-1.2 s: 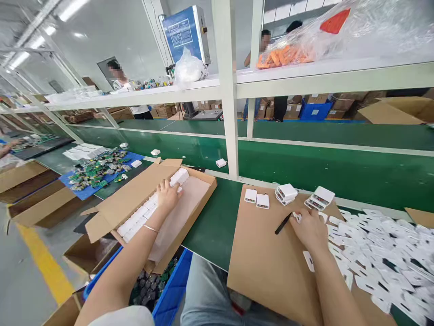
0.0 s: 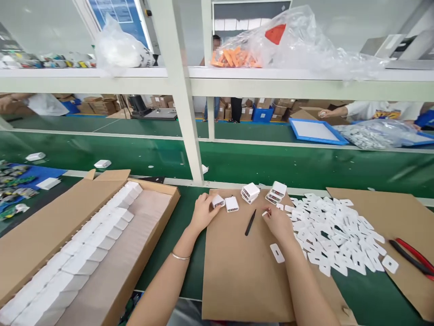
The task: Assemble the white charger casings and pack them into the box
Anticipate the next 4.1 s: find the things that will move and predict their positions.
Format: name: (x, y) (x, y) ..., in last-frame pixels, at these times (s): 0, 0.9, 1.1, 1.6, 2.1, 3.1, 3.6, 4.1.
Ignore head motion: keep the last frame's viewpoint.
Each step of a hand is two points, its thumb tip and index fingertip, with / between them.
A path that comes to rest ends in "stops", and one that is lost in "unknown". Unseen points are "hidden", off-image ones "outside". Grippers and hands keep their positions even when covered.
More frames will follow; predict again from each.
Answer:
white charger casing: (218, 202) (228, 213) (228, 213) (231, 214) (233, 216) stops
white slotted cover plate: (265, 215) (244, 209) (242, 210) (236, 213) stops
left hand: (219, 205)/(219, 194) (221, 204)/(232, 206) (222, 204)/(234, 207) (233, 214)/(234, 208) (233, 214)/(236, 210) (237, 220)/(241, 208) unknown
right hand: (270, 213)/(265, 209) (247, 207)/(246, 205) (246, 208)/(244, 208) (239, 213)/(238, 210) (238, 213)/(239, 210) (242, 208)/(240, 224) stops

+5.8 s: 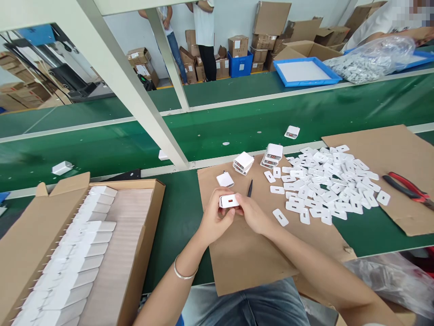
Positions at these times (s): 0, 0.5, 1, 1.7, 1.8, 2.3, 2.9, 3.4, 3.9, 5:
white charger casing: (229, 201) (230, 199) (225, 202) (222, 209) (222, 208) (227, 206) (229, 207) (227, 207) (229, 206) (224, 203)
white slotted cover plate: (229, 201) (230, 197) (242, 189) (239, 193) (239, 194) (235, 203) (230, 206) (227, 207) (229, 207) (224, 203)
left hand: (235, 207)/(234, 196) (230, 199)/(233, 195) (217, 199)/(230, 198) (229, 211)/(229, 203) (219, 207)/(228, 202) (213, 207)/(229, 202) (228, 214)/(235, 201) (221, 208)/(231, 200) (224, 207)/(235, 200) (222, 195)/(231, 195)
right hand: (236, 193)/(227, 210) (235, 198)/(225, 191) (244, 190)/(241, 192) (241, 193)/(238, 195) (242, 193)/(237, 195) (237, 203)/(232, 199) (232, 208)/(232, 200) (236, 200)/(236, 207) (235, 200)/(243, 209) (229, 194)/(241, 200)

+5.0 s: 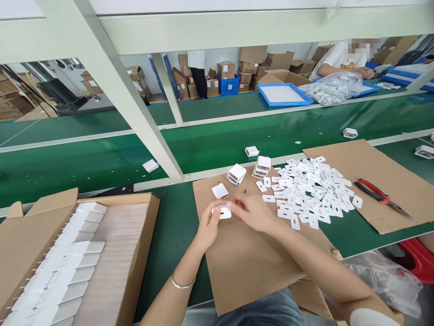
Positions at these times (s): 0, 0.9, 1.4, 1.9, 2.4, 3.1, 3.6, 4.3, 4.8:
white charger casing: (222, 213) (201, 200) (205, 207) (217, 210) (219, 217) (219, 210) (218, 209) (219, 215) (221, 213)
white slotted cover plate: (222, 213) (201, 198) (205, 207) (218, 215) (221, 223) (219, 212) (219, 214) (221, 220) (222, 217)
white charger casing: (252, 151) (214, 171) (218, 186) stops
left hand: (220, 206)/(229, 205) (191, 194)/(204, 195) (194, 202)/(208, 198) (211, 214)/(216, 199) (219, 222)/(226, 209) (217, 213)/(226, 201) (217, 213)/(225, 201) (217, 219)/(228, 209) (220, 221)/(226, 203)
right hand: (227, 204)/(238, 209) (223, 174)/(210, 168) (214, 199)/(218, 205) (220, 215)/(232, 214) (221, 220)/(231, 216) (221, 208)/(228, 214) (219, 212)/(224, 213) (221, 218)/(232, 216) (223, 210)/(229, 214)

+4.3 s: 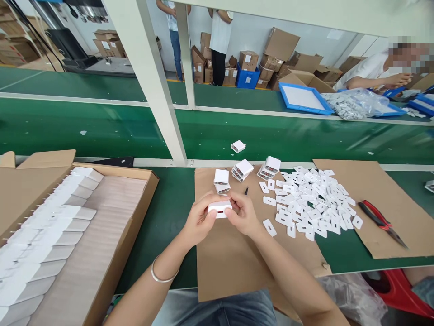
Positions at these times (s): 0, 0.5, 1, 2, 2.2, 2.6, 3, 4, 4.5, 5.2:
white charger casing: (220, 207) (222, 205) (222, 207) (223, 202) (222, 203) (221, 200) (220, 198) (222, 206) (221, 202) (219, 198)
white slotted cover plate: (220, 213) (222, 210) (223, 213) (224, 214) (224, 215) (221, 209) (220, 198) (223, 219) (222, 212) (219, 204)
left hand: (218, 211)/(230, 202) (221, 213)/(230, 197) (223, 213)/(231, 199) (222, 212)/(221, 198) (222, 213)/(221, 196) (217, 202)/(220, 202) (216, 195)/(217, 202) (222, 217)/(222, 197) (221, 208)/(221, 202) (217, 196)/(218, 201)
right hand: (221, 210)/(232, 211) (225, 203)/(228, 208) (222, 208)/(229, 209) (225, 211)/(229, 205) (224, 211)/(232, 208) (223, 203)/(232, 208) (218, 199)/(222, 206) (222, 219)/(232, 210) (226, 206)/(232, 209) (222, 198)/(231, 207)

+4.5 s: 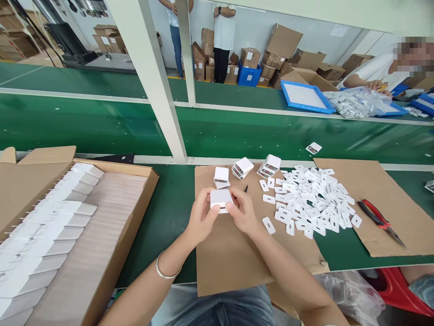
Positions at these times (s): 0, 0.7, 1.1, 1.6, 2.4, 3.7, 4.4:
white charger casing: (220, 198) (219, 195) (218, 197) (219, 197) (219, 195) (218, 198) (78, 182)
white slotted cover plate: (221, 208) (219, 201) (218, 203) (219, 196) (219, 193) hidden hidden
left hand: (220, 205)/(220, 199) (216, 193)/(218, 198) (214, 195)/(217, 200) (214, 189)/(216, 203) (218, 193)/(215, 198) (215, 193)/(223, 176) (113, 193)/(102, 181)
right hand: (225, 203)/(231, 206) (221, 195)/(231, 204) (221, 200)/(231, 205) (223, 190)/(231, 206) (219, 197)/(225, 203) (219, 207)/(219, 195) (240, 194)/(239, 190)

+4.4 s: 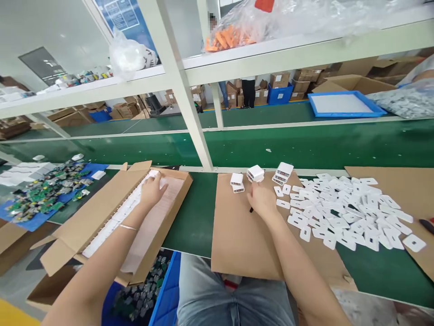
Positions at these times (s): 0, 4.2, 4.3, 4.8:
white charger casing: (154, 176) (157, 185) stops
white slotted cover plate: hidden (270, 189) (268, 190) (250, 175)
left hand: (168, 184)/(164, 177) (228, 182)/(226, 165) (233, 184)/(235, 168) (234, 188)/(237, 178)
right hand: (251, 193)/(251, 191) (270, 194)/(275, 190) (268, 193)/(273, 190) (250, 179)/(252, 176)

